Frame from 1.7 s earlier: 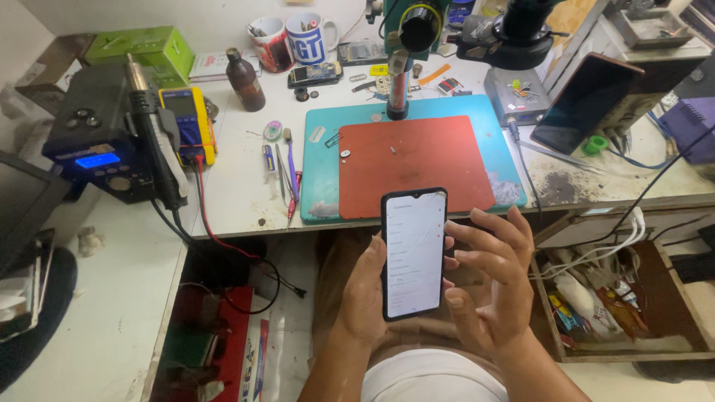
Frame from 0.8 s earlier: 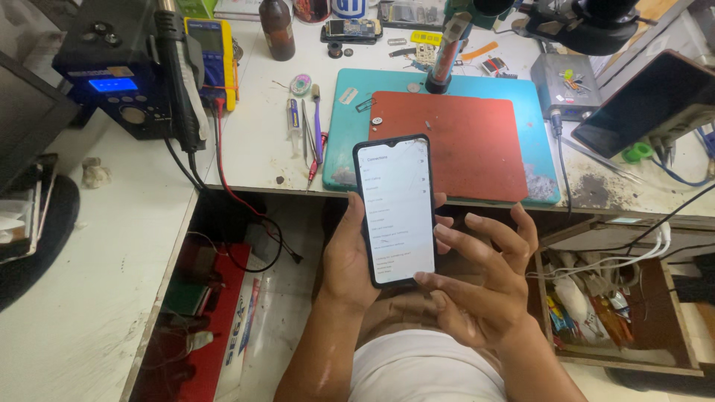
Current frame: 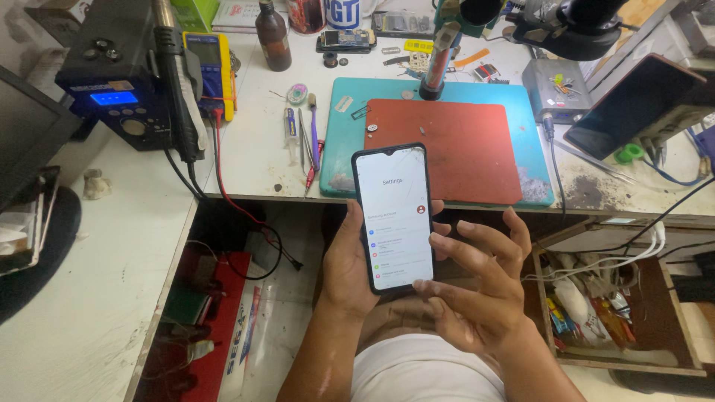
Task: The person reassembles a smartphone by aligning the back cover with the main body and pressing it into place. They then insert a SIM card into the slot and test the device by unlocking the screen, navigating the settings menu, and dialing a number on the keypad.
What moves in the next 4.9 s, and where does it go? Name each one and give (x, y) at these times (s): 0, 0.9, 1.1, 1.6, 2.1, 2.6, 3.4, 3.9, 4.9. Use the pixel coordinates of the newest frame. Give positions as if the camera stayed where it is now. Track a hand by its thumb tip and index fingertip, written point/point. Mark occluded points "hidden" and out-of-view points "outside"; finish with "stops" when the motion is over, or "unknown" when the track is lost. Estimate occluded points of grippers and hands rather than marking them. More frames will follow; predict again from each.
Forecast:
black smartphone with cracked corner: (394, 219) (396, 220) (402, 220) (404, 223) stops
left hand: (345, 197)/(410, 182) (347, 198)/(413, 183) (356, 202)/(415, 188) (358, 203)/(418, 185) (359, 202)/(422, 186) (368, 205)/(428, 192) (363, 206)/(422, 193) (362, 204)/(425, 190) (362, 203)/(428, 195)
right hand: (423, 298)/(417, 284) (421, 307)/(405, 289) (401, 303)/(394, 284) (450, 293)/(434, 271) (458, 275)/(436, 248) (464, 269)/(439, 237) (445, 276)/(422, 252) (453, 275)/(432, 252) (440, 278)/(420, 258)

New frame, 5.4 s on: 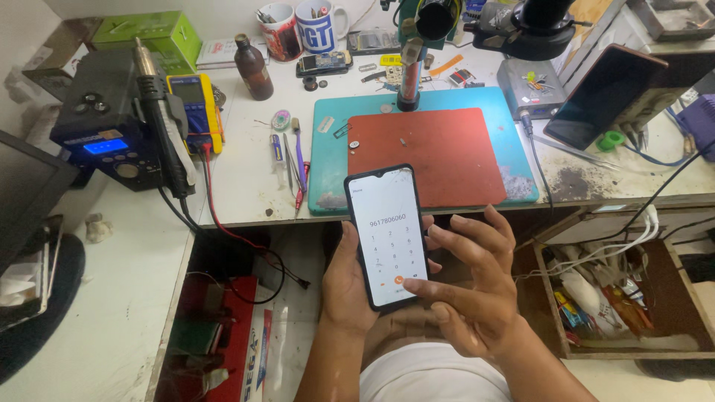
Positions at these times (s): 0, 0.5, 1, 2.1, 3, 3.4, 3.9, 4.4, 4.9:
right hand: (432, 303)/(410, 283) (441, 298)/(419, 279) (457, 307)/(432, 283) (458, 298)/(440, 288) (451, 299)/(436, 280) (447, 295)/(421, 275) stops

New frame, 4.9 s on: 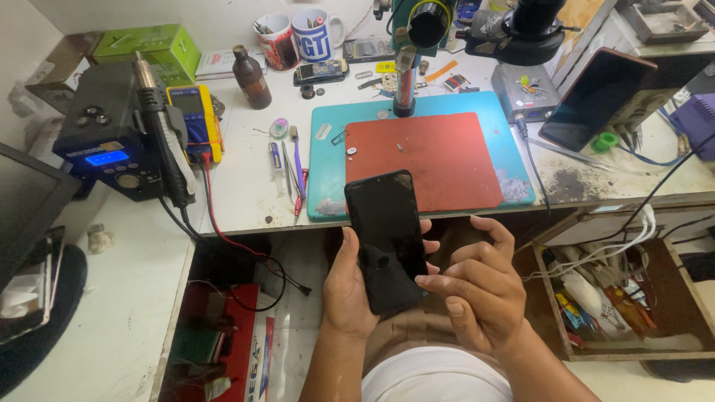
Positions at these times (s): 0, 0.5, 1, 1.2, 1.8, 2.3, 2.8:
black smartphone with cracked corner: (387, 242) (386, 242) (386, 241) (384, 241) (399, 249) (388, 249) (385, 250)
left hand: (342, 225)/(404, 208) (341, 225)/(402, 207) (329, 223)/(402, 206) (328, 223)/(399, 204) (350, 233)/(420, 214) (341, 237)/(410, 218) (333, 233)/(414, 214)
right hand: (444, 292)/(423, 279) (448, 293)/(425, 278) (449, 292)/(426, 276) (450, 291)/(428, 275) (456, 267)/(456, 243) (459, 261)/(461, 237) (465, 261)/(464, 241)

